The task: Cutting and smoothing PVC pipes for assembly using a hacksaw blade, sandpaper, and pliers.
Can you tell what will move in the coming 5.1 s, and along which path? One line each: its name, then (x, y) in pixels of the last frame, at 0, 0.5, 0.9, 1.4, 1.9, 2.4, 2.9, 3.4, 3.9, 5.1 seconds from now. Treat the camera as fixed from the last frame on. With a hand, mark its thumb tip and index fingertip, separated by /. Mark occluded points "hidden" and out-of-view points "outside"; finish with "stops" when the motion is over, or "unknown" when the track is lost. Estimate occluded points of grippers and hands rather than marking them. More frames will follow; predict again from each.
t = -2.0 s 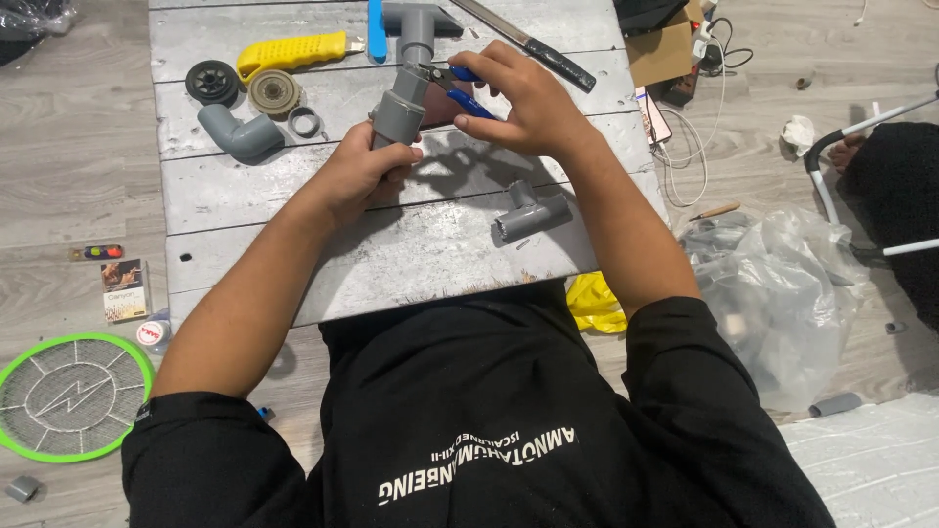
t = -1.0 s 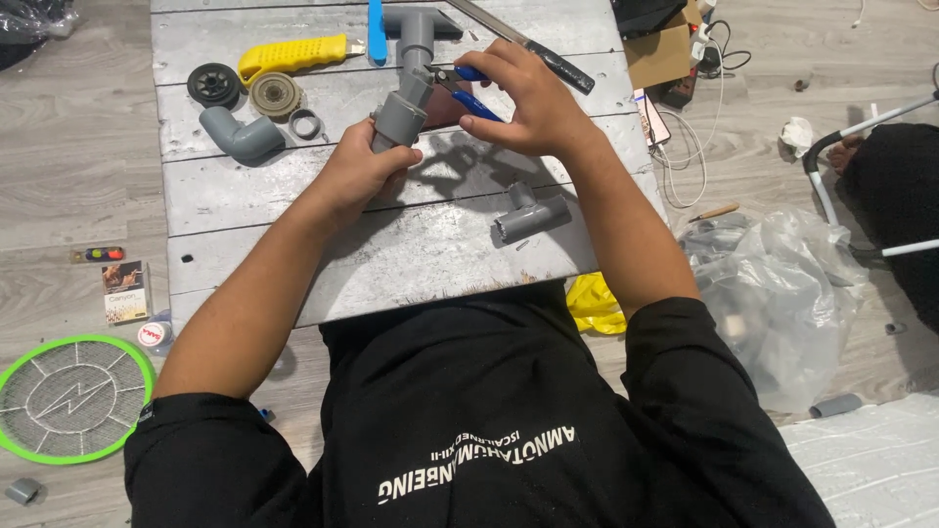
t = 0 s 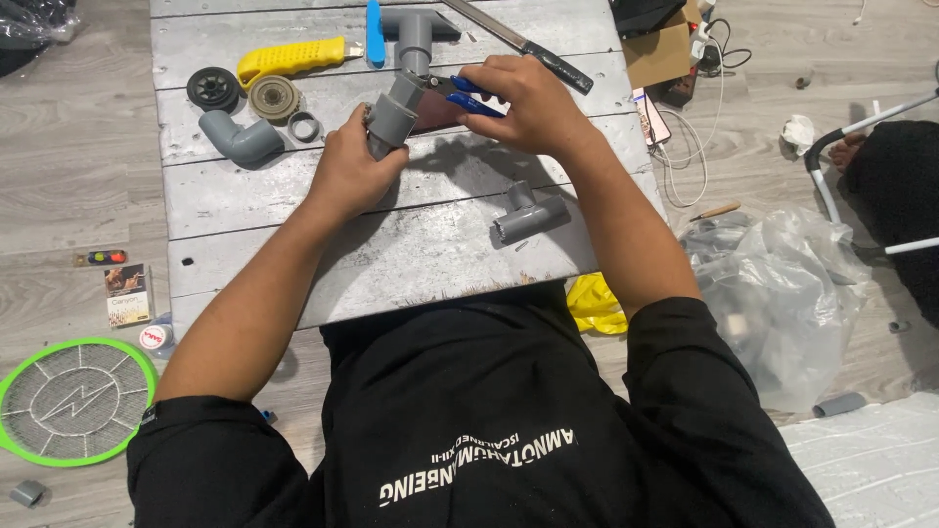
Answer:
left hand: (404, 151)/(385, 129) (409, 143)/(386, 106) (405, 146)/(378, 111) (419, 136)/(395, 95) (421, 134)/(391, 92) (420, 137)/(390, 93) (418, 143)/(387, 95) (402, 138)/(388, 76) (404, 137)/(390, 74) (408, 148)/(400, 86)
right hand: (459, 119)/(461, 81) (458, 118)/(459, 68) (457, 125)/(455, 69) (456, 128)/(456, 78) (456, 126)/(460, 76) (453, 132)/(459, 88) (451, 126)/(460, 101) (459, 110)/(456, 64) (458, 122)/(456, 85) (462, 130)/(474, 95)

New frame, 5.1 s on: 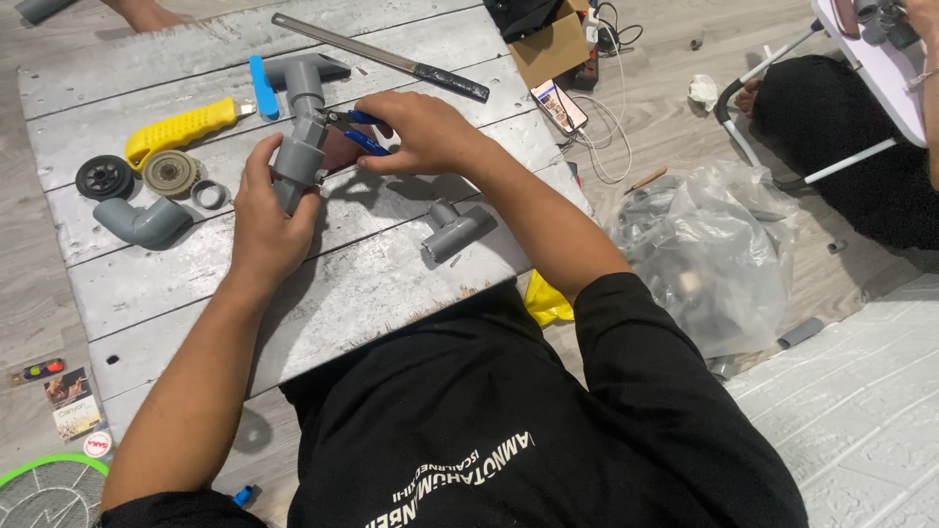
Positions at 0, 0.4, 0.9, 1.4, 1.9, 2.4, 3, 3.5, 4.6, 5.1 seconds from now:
gray PVC pipe assembly with threaded end: (298, 161) (301, 159) (304, 164) (305, 170) (300, 166) (310, 176) (317, 196) (320, 212) (278, 171) (269, 164)
blue-handled cutting pliers: (357, 126) (352, 120) (356, 105) (363, 108) (362, 111) (363, 124) (376, 142) (368, 161) (371, 132) (359, 126)
left hand: (307, 194)/(281, 137) (307, 194)/(278, 132) (313, 198)/(288, 141) (328, 199)/(293, 152) (322, 193)/(286, 139) (342, 208)/(297, 163) (335, 225)/(319, 185) (353, 243)/(343, 213) (292, 200)/(260, 143) (297, 179)/(257, 140)
right hand: (359, 164)/(363, 128) (368, 148)/(340, 96) (368, 130)/(358, 75) (380, 118)/(355, 86) (372, 122)/(357, 92) (378, 136)/(356, 107) (371, 143)/(377, 132) (360, 174)/(360, 163) (371, 140)/(356, 117) (358, 139)/(347, 122)

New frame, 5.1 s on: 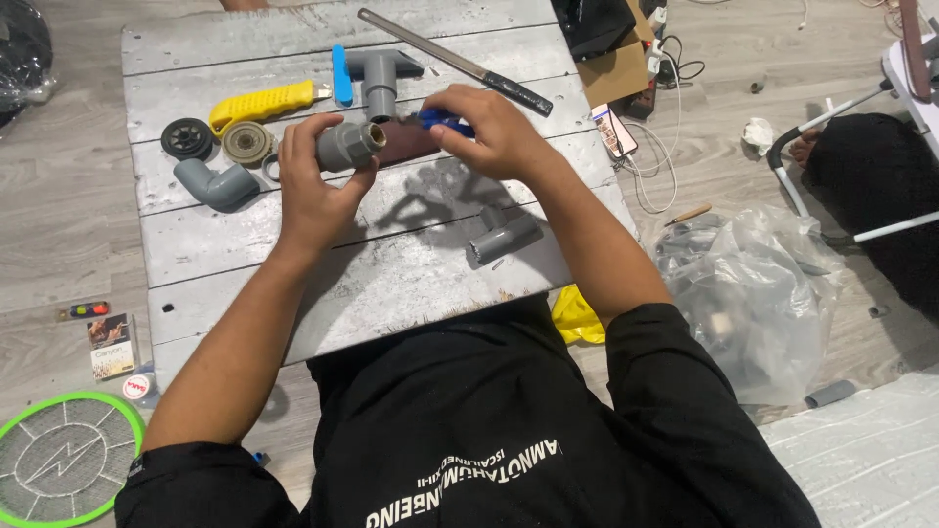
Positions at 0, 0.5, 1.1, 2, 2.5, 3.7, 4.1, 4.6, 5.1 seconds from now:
gray PVC pipe assembly with threaded end: (348, 145) (350, 145) (349, 145) (354, 147) (356, 147) (369, 162) (360, 158) stops
blue-handled cutting pliers: (436, 120) (430, 127) (422, 141) (421, 141) (422, 138) (444, 168) (436, 169) (435, 162) (433, 151)
left hand: (370, 163)/(341, 121) (373, 164)/(342, 122) (366, 162)/(344, 124) (371, 164)/(343, 123) (377, 162)/(345, 122) (373, 187)/(368, 142) (369, 178)/(356, 134) (366, 179)/(358, 134) (373, 172)/(355, 133)
right hand: (434, 133)/(423, 116) (427, 140)/(430, 110) (430, 146)/(431, 159) (422, 143)/(428, 148) (427, 142)/(428, 145) (443, 161)/(442, 183) (435, 168)/(425, 186) (439, 170)/(441, 178) (441, 166)/(436, 166)

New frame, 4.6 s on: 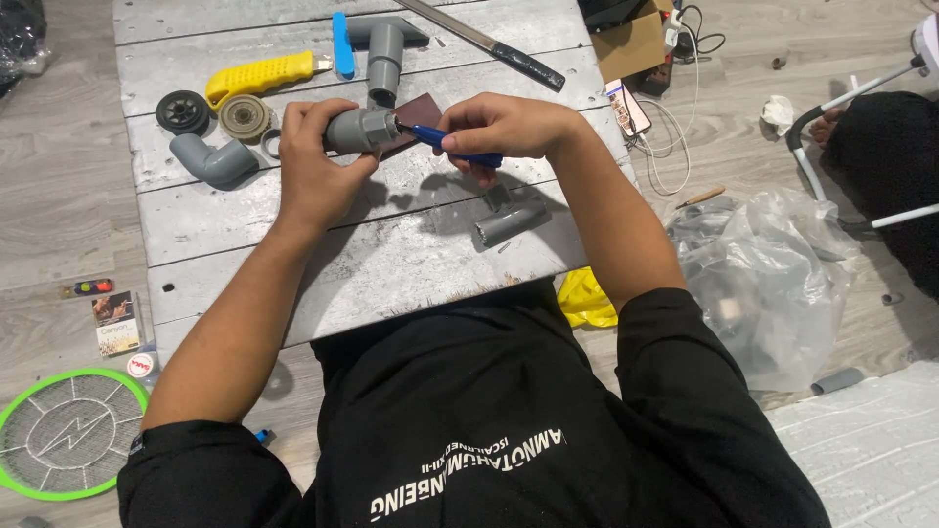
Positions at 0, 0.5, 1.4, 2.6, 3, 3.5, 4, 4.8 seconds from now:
blue-handled cutting pliers: (439, 139) (436, 128) (452, 135) (446, 126) (446, 126) (449, 131) (477, 122) (459, 125)
left hand: (367, 157)/(358, 108) (374, 150)/(355, 108) (382, 150)/(362, 106) (383, 145)/(359, 105) (384, 145)/(358, 105) (383, 146)/(359, 105) (388, 139)/(358, 99) (377, 137)/(348, 101)
right hand: (444, 148)/(445, 157) (445, 144)/(441, 144) (452, 133)/(453, 152) (447, 131)/(448, 142) (448, 130)/(450, 144) (447, 126)/(447, 146) (448, 114)/(445, 149) (438, 132)/(431, 139)

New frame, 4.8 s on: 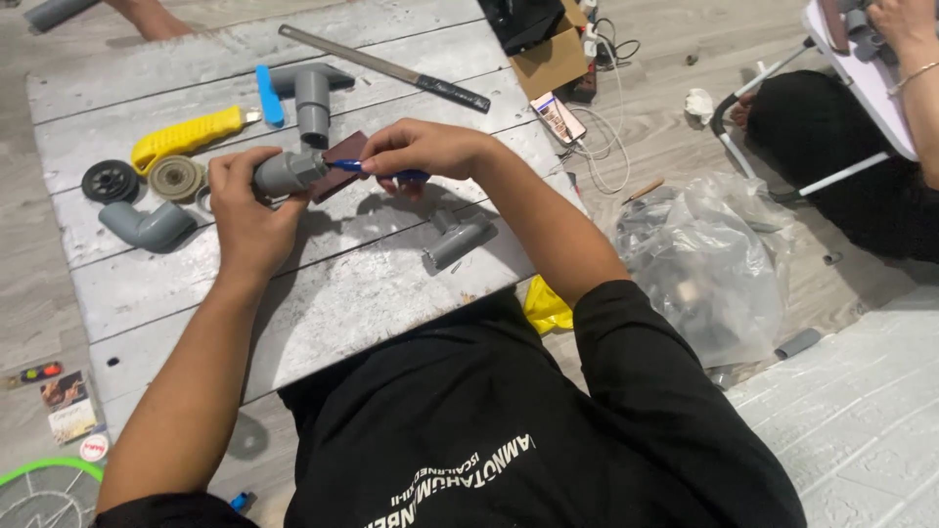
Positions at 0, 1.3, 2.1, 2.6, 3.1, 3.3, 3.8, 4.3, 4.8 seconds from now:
gray PVC pipe assembly with threaded end: (289, 173) (274, 165) (286, 170) (290, 172) (268, 170) (269, 171) (266, 169) (251, 162) (258, 160)
blue-handled cutting pliers: (359, 167) (368, 116) (398, 107) stops
folded maroon sandpaper: (339, 164) (339, 164) (339, 164) (347, 159) (347, 163) (346, 164) (350, 153) (364, 127) (354, 102)
left hand: (307, 182)/(272, 151) (297, 182)/(263, 147) (311, 185)/(274, 154) (315, 187)/(281, 165) (304, 179)/(265, 163) (305, 176)/(267, 148) (297, 175)/(265, 145) (264, 161)/(220, 155) (254, 162)/(234, 142)
right hand: (363, 170)/(359, 177) (373, 142)/(369, 96) (365, 176)/(340, 129) (360, 172)/(344, 128) (369, 189)/(356, 146) (364, 192)/(351, 144) (366, 171)/(344, 138) (379, 141)/(360, 107) (370, 119)/(357, 77)

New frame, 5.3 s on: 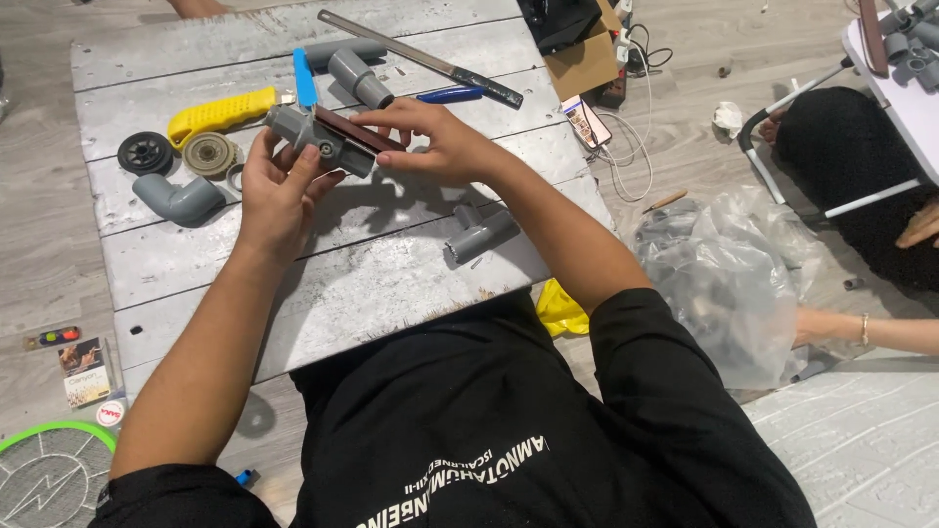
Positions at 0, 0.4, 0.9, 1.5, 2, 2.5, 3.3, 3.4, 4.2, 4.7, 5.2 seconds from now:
folded maroon sandpaper: (358, 132) (357, 132) (353, 137) (360, 141) (361, 142) (362, 142) (363, 143) (362, 143) (362, 141) (378, 152) (378, 152)
left hand: (315, 146)/(300, 123) (336, 157)/(319, 130) (321, 150)/(307, 128) (320, 148)/(308, 129) (326, 150)/(309, 127) (329, 151)/(307, 127) (339, 157)/(311, 135) (339, 158)/(313, 132) stops
right hand: (379, 162)/(352, 118) (378, 162)/(352, 116) (378, 173)/(348, 126) (381, 171)/(352, 128) (381, 175)/(352, 131) (383, 178)/(353, 137) (381, 176)/(350, 136) (382, 176)/(351, 136) (381, 176)/(351, 132) (405, 122)/(394, 80) (464, 106)/(455, 64)

